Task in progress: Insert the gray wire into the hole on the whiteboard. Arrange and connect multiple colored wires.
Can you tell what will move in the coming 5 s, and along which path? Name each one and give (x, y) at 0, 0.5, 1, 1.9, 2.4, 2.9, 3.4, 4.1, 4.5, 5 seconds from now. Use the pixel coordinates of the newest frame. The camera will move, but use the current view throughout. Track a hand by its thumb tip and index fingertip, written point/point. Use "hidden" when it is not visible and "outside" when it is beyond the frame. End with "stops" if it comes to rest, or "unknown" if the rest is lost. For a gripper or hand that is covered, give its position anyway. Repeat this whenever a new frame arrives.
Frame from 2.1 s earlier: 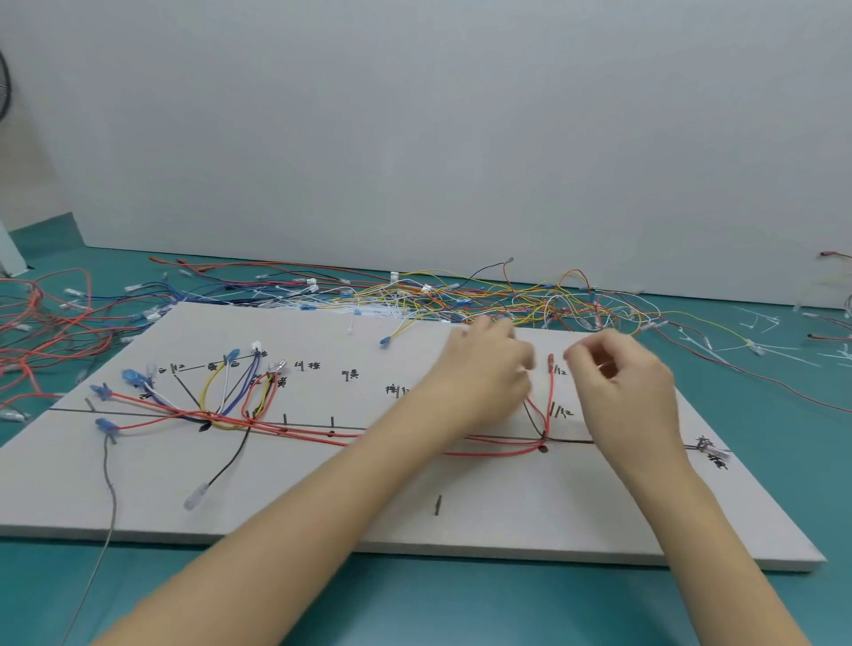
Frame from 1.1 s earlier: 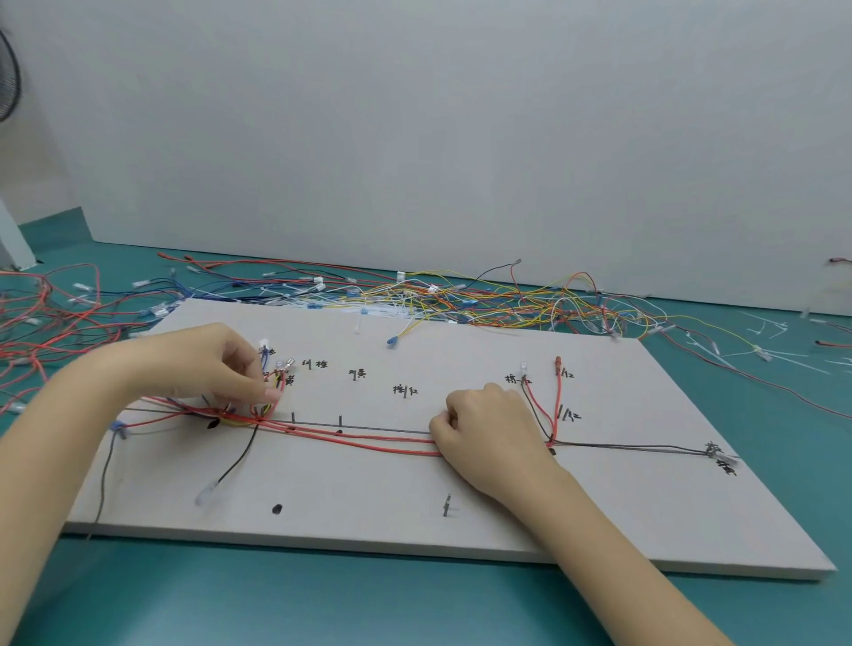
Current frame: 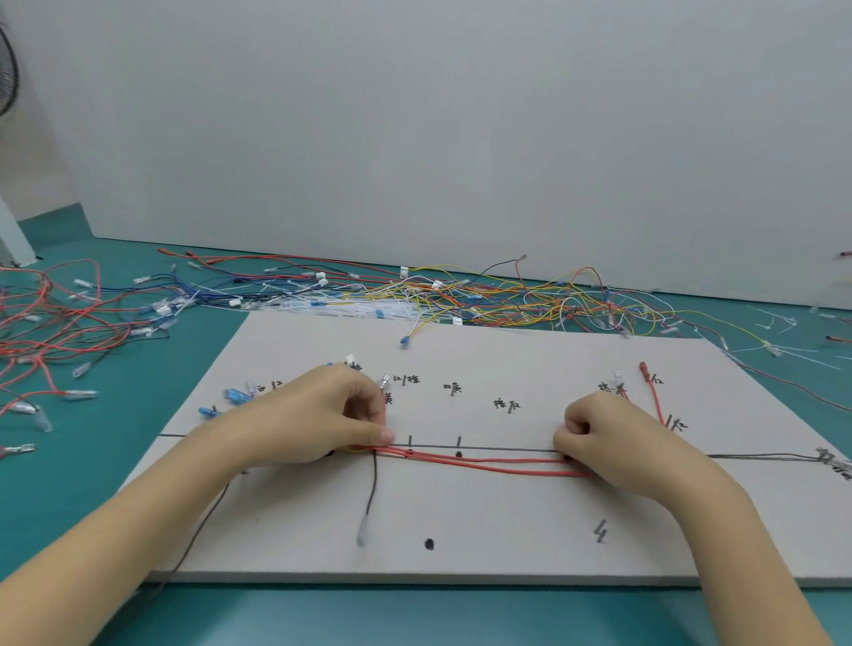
white wiring board with pegs: (516, 446) (562, 453) stops
multicolored wire bundle with white connector: (503, 302) (503, 302) (503, 302) (503, 302) (503, 302) (501, 301) (491, 304) (489, 323) (485, 331) (488, 333)
left hand: (395, 434)/(379, 437) (445, 441)/(428, 446) (427, 401)/(412, 421) (382, 376)/(378, 378) (397, 375)/(394, 357) (392, 375)/(393, 356) (396, 363)/(392, 340) (437, 297)/(448, 289) (454, 315)/(448, 323) (461, 337)/(447, 337)
right hand: (560, 433)/(590, 440) (607, 440)/(645, 443) (601, 432)/(646, 442) (611, 409)/(631, 437) (573, 361)/(562, 364) (517, 328)/(513, 314) (506, 304)/(496, 302) (514, 344)/(509, 362) (519, 367)/(509, 381) (544, 349)/(529, 356)

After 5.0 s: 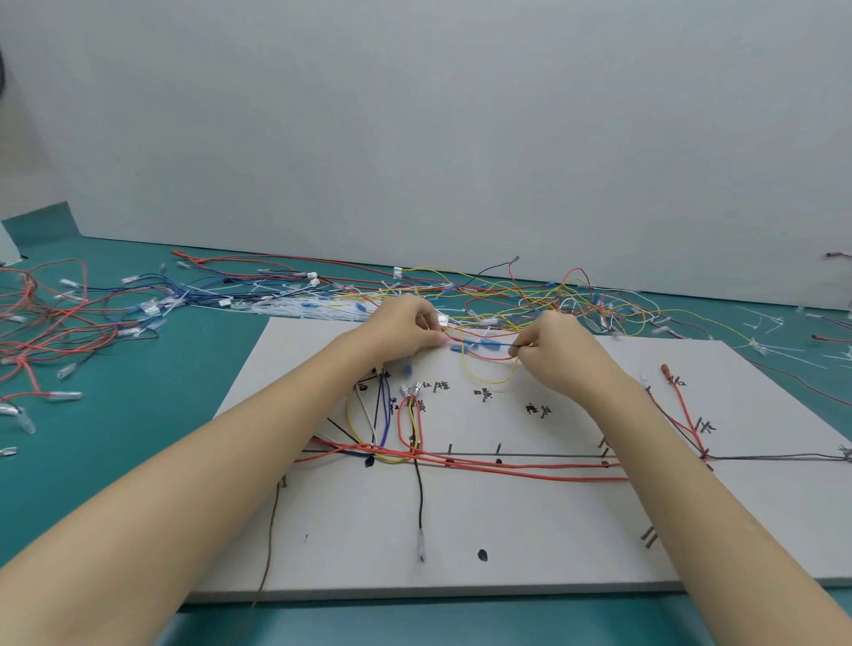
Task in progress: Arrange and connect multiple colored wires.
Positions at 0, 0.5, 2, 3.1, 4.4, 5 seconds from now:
multicolored wire bundle with white connector: (479, 333) (485, 320) (449, 309) (441, 316) (443, 318) (448, 317)
left hand: (452, 337)/(439, 337) (420, 310)/(418, 315) (459, 277)/(450, 280) (457, 283)/(460, 287) (452, 259)/(462, 272) (459, 277)/(459, 285)
right hand: (535, 349)/(520, 355) (572, 346)/(562, 354) (454, 348)/(441, 330) (455, 288)/(452, 297) (453, 294)/(443, 302) (448, 312)/(477, 292)

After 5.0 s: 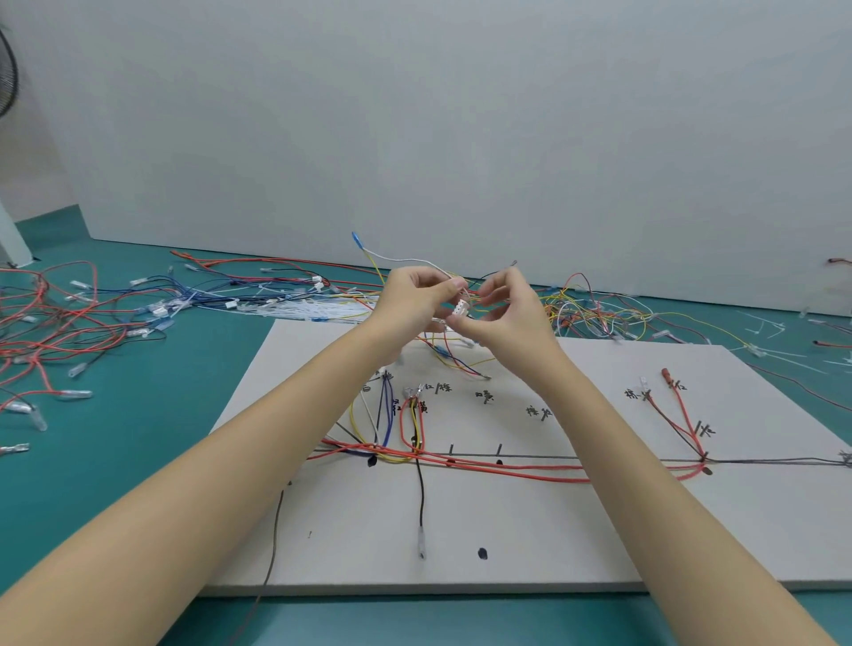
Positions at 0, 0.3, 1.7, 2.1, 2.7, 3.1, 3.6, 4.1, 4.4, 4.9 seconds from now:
multicolored wire bundle with white connector: (450, 320) (451, 321) (460, 290) (462, 308) (460, 298) (455, 299) (455, 314) (442, 323) (431, 324) (434, 336)
left hand: (460, 280)/(461, 289) (446, 275)/(448, 285) (471, 304)/(471, 296) unknown
right hand: (450, 315)/(478, 295) (465, 307)/(461, 299) (459, 240)/(448, 226) (311, 311)/(297, 277) (516, 236)/(513, 235) (511, 232)/(494, 238) (498, 318)/(494, 344) (478, 303)/(476, 314) (451, 321)/(450, 330) (437, 369)/(435, 381)

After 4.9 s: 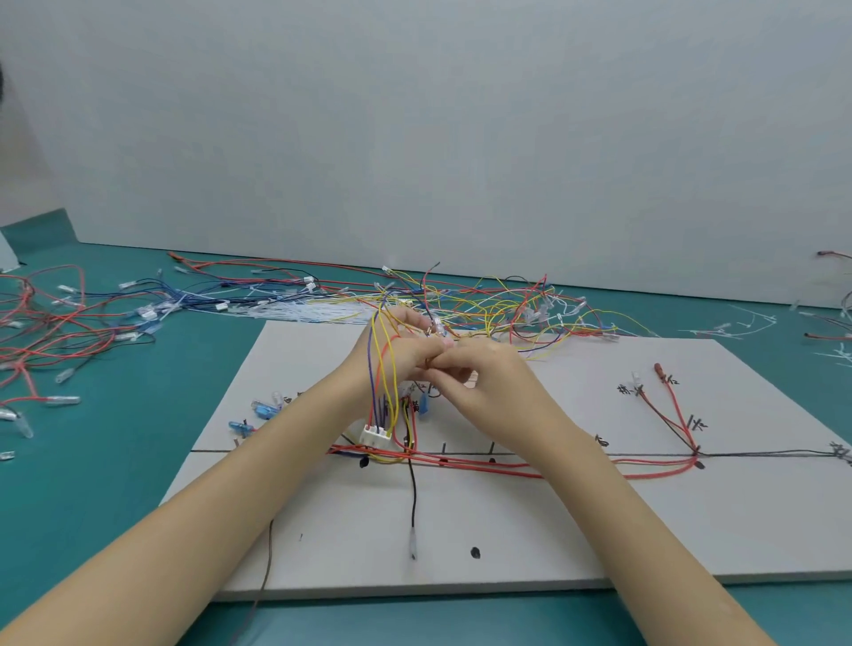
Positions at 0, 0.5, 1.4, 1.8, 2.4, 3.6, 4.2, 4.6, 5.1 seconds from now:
multicolored wire bundle with white connector: (426, 336) (430, 338) (446, 341) (446, 335) (439, 320) (451, 342) stops
left hand: (445, 343)/(432, 328) (439, 331)/(435, 309) (449, 343)/(451, 358) (434, 333)/(436, 352) (391, 293)/(377, 304) (464, 350)/(450, 375) (454, 348)/(441, 369) stops
right hand: (429, 369)/(427, 381) (493, 360)/(487, 328) (526, 316)/(519, 322) (536, 321)/(527, 323) (566, 311)/(550, 308) (529, 309)/(527, 309) (550, 306)/(538, 314) (548, 314)/(536, 326) (545, 320)/(542, 327)

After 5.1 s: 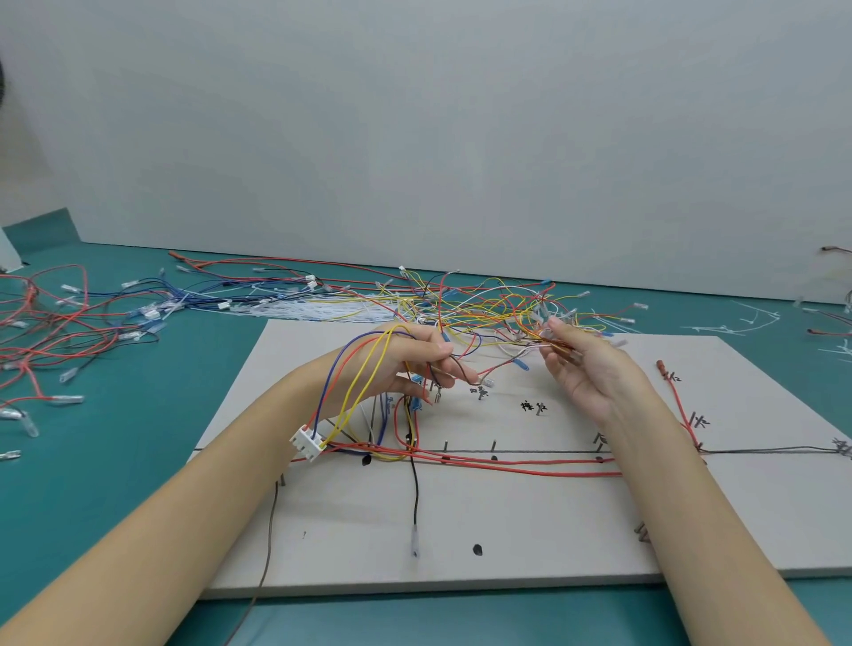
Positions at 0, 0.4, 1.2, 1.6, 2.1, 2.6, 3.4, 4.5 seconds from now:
multicolored wire bundle with white connector: (453, 337) (452, 334) (438, 329) (437, 328) (437, 325) (426, 321) (439, 328) (522, 332)
left hand: (454, 343)/(441, 364) (440, 323)/(440, 349) (384, 287)/(394, 305) (378, 284)/(390, 303) (372, 277)/(387, 296) (279, 254)/(310, 272) (328, 240)/(365, 283) (462, 350)/(468, 326)
right hand: (547, 317)/(544, 324) (543, 339)/(540, 324) (534, 326)/(527, 321) (527, 329)/(525, 322) (540, 318)/(539, 307) (605, 314)/(605, 315) (604, 326)/(616, 361) (497, 305)/(463, 318)

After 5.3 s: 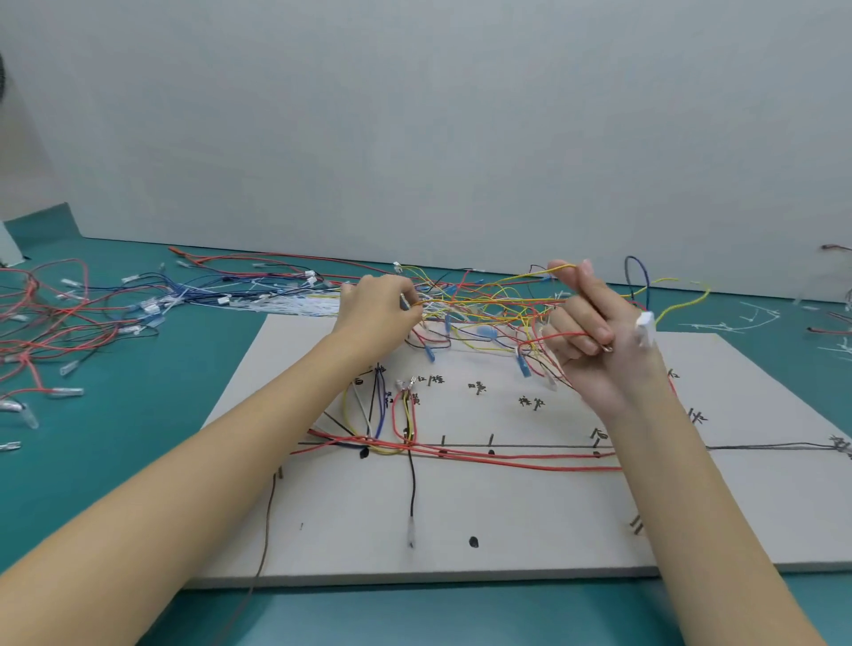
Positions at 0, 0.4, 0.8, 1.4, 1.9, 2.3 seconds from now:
multicolored wire bundle with white connector: (526, 324) (527, 327) (534, 333) (504, 322) (438, 319) (431, 310)
left hand: (419, 299)/(418, 305) (422, 309)/(433, 276) (510, 385)/(543, 336) (509, 347)/(514, 381) (406, 268)/(431, 294) (426, 273)/(441, 286)
right hand: (578, 264)/(548, 267) (574, 274)/(589, 317) (553, 300)/(609, 351) (535, 282)/(488, 280) (529, 337)/(516, 323) (514, 348)/(512, 330)

